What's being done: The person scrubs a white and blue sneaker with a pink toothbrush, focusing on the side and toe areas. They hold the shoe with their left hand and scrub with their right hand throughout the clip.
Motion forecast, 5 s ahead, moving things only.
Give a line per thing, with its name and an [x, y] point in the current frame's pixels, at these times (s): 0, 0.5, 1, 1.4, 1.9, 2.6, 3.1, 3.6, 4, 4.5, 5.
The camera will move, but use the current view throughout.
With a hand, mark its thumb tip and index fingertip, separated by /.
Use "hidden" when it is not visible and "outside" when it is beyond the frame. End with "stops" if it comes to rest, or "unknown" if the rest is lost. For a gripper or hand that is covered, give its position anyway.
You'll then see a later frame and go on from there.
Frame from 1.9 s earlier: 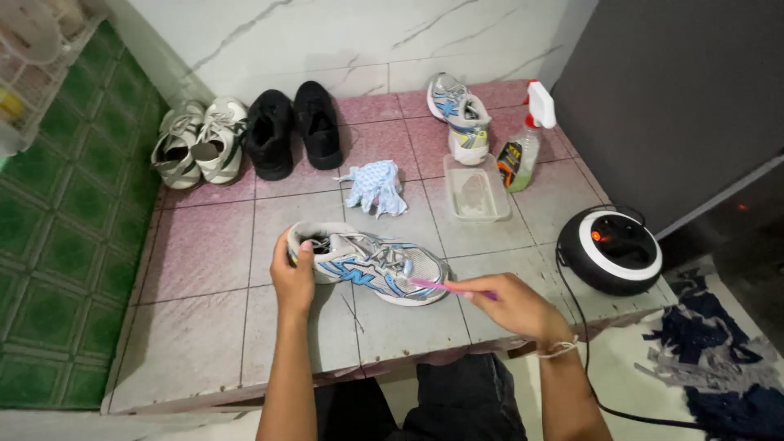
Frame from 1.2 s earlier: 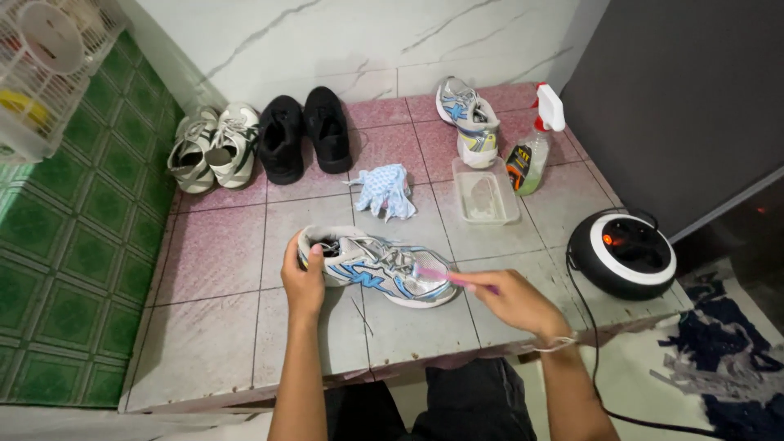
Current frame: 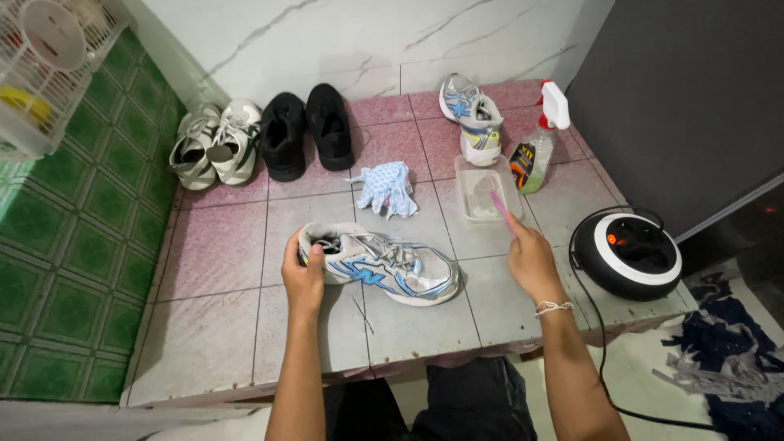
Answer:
white and blue sneaker: [380, 265] [384, 253] [388, 229] [408, 246] [404, 241] [407, 244] stops
pink toothbrush: [502, 211] [491, 236] [415, 245] [391, 278] [400, 268] [399, 274] [395, 277] [416, 265] [409, 271] [402, 273] [427, 257]
left hand: [319, 243]/[308, 227] [333, 246]/[314, 240] [374, 258]/[341, 240] [365, 262]/[356, 238] [362, 262]/[341, 231] [361, 266]/[349, 242] [365, 273]/[365, 259] [365, 275]/[369, 258] [378, 284]/[372, 273] [371, 269]/[345, 234] [365, 268]/[348, 236]
right hand: [517, 241]/[509, 214] [488, 264]/[487, 233] [431, 275]/[421, 249] [414, 299]/[396, 281] [419, 289]/[405, 270] [415, 295]/[404, 270] [414, 295]/[401, 274] [428, 284]/[416, 261] [424, 293]/[411, 273] [420, 293]/[404, 271] [438, 281]/[428, 256]

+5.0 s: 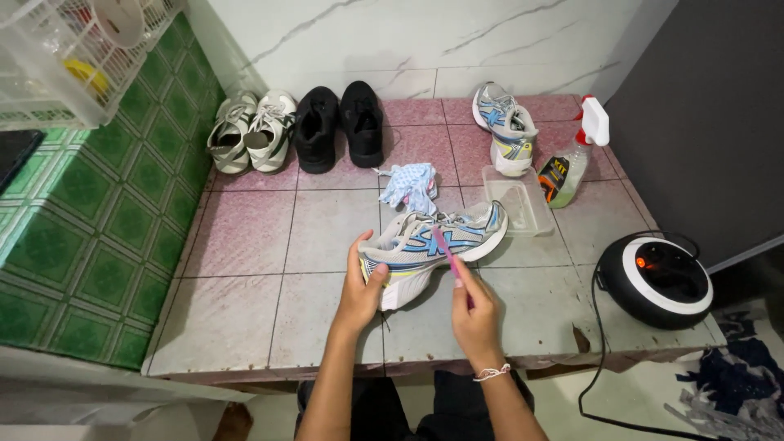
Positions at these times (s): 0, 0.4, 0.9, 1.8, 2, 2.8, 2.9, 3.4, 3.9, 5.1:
white and blue sneaker: [434, 247] [434, 246] [434, 248] [434, 243] [437, 251] [416, 248] [405, 250] [408, 261] [410, 263] [412, 267]
pink toothbrush: [451, 260] [428, 271] [423, 266] [454, 268] [479, 265] [484, 253] [526, 236] [482, 260] [436, 282] [484, 275]
left hand: [390, 264]/[373, 232] [382, 263]/[373, 233] [374, 264]/[372, 233] [371, 261]/[375, 241] [381, 264]/[378, 244] [351, 258]/[359, 244] [342, 259]/[348, 245] [346, 268]/[348, 248] [351, 273]/[352, 253] [357, 279]/[355, 258]
right hand: [459, 285]/[452, 259] [441, 293]/[433, 267] [439, 292]/[432, 265] [463, 307]/[457, 277] [482, 291]/[481, 261] [491, 282]/[488, 253] [531, 261]/[529, 232] [486, 283]/[484, 255] [444, 304]/[439, 278] [490, 304]/[488, 273]

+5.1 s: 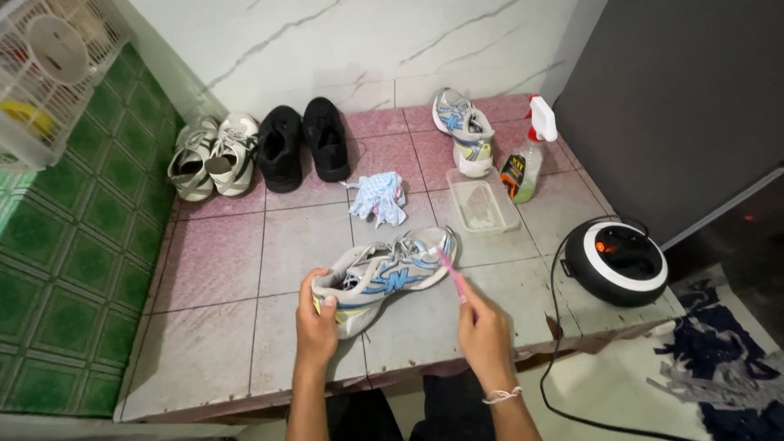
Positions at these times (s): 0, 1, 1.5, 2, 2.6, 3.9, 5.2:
white and blue sneaker: [386, 277] [389, 278] [390, 277] [389, 279] [390, 279] [374, 263] [382, 271]
pink toothbrush: [456, 277] [504, 221] [441, 264] [446, 248] [449, 248] [415, 278] [425, 273]
left hand: [331, 295]/[329, 274] [359, 308]/[335, 275] [357, 305]/[338, 274] [357, 305]/[339, 275] [357, 305]/[340, 274] [311, 272]/[320, 260] [311, 284]/[312, 266]
right hand: [465, 304]/[459, 274] [510, 242]/[504, 216] [459, 291]/[441, 258] [466, 268]/[440, 236] [466, 266]/[444, 243] [425, 300]/[417, 271] [438, 299]/[429, 272]

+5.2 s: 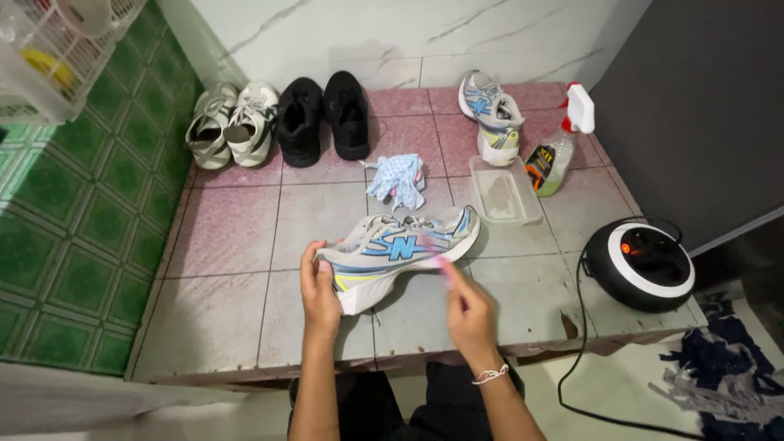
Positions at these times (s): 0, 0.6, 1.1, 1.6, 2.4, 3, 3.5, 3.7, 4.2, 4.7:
pink toothbrush: [441, 261] [419, 281] [417, 279] [424, 276] [446, 262] [447, 272] [474, 261] [458, 269] [463, 266] [471, 262]
left hand: [324, 262]/[326, 244] [346, 275]/[337, 258] [341, 272]/[335, 256] [337, 270]/[334, 251] [334, 269]/[330, 251] [326, 263]/[325, 245] stops
right hand: [452, 289]/[446, 260] [436, 304]/[426, 278] [433, 304]/[424, 279] [437, 299]/[429, 273] [453, 288]/[452, 262] [460, 298]/[449, 283] [483, 283]/[478, 256] [468, 290]/[460, 265] [472, 288]/[466, 263] [475, 286]/[474, 260]

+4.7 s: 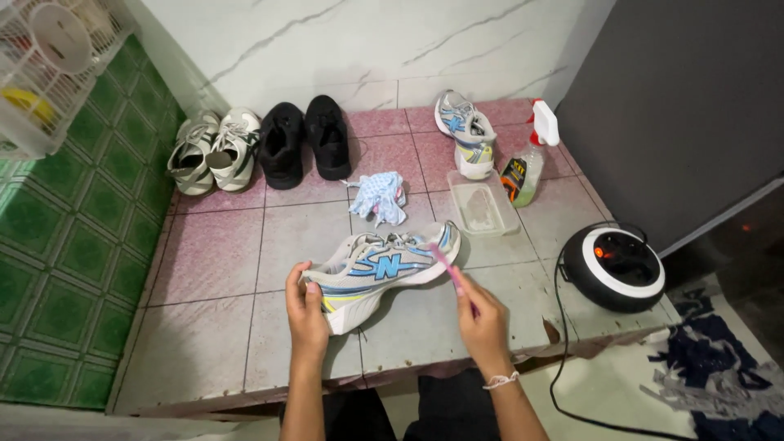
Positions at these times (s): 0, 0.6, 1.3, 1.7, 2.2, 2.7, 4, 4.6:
pink toothbrush: [452, 272] [455, 268] [463, 267] [442, 279] [433, 284] [443, 275] [439, 284] [432, 287]
right hand: [458, 295]/[454, 270] [460, 294]/[456, 267] [466, 290]/[463, 267] [450, 300]/[446, 275] [451, 302]/[443, 277] [454, 298]/[445, 277] [448, 304]/[442, 279] [444, 308]/[436, 284]

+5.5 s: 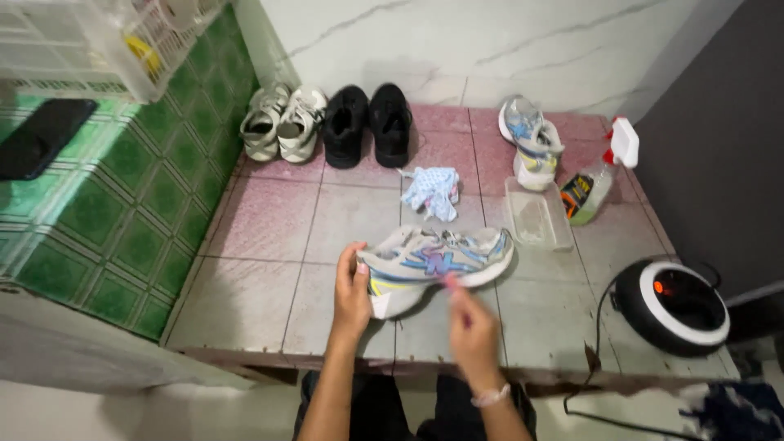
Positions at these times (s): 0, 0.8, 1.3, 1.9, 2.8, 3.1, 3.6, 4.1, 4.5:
pink toothbrush: [451, 283] [398, 295] [427, 291] [416, 294] [445, 300] [537, 270] [550, 233] [466, 291] [428, 278]
right hand: [453, 301]/[451, 277] [411, 319]/[404, 295] [443, 319]/[435, 292] [433, 322]/[427, 294] [463, 327]/[456, 301] [542, 292]/[545, 270] [557, 267]/[556, 242] [480, 318]/[473, 290] [446, 310]/[431, 278]

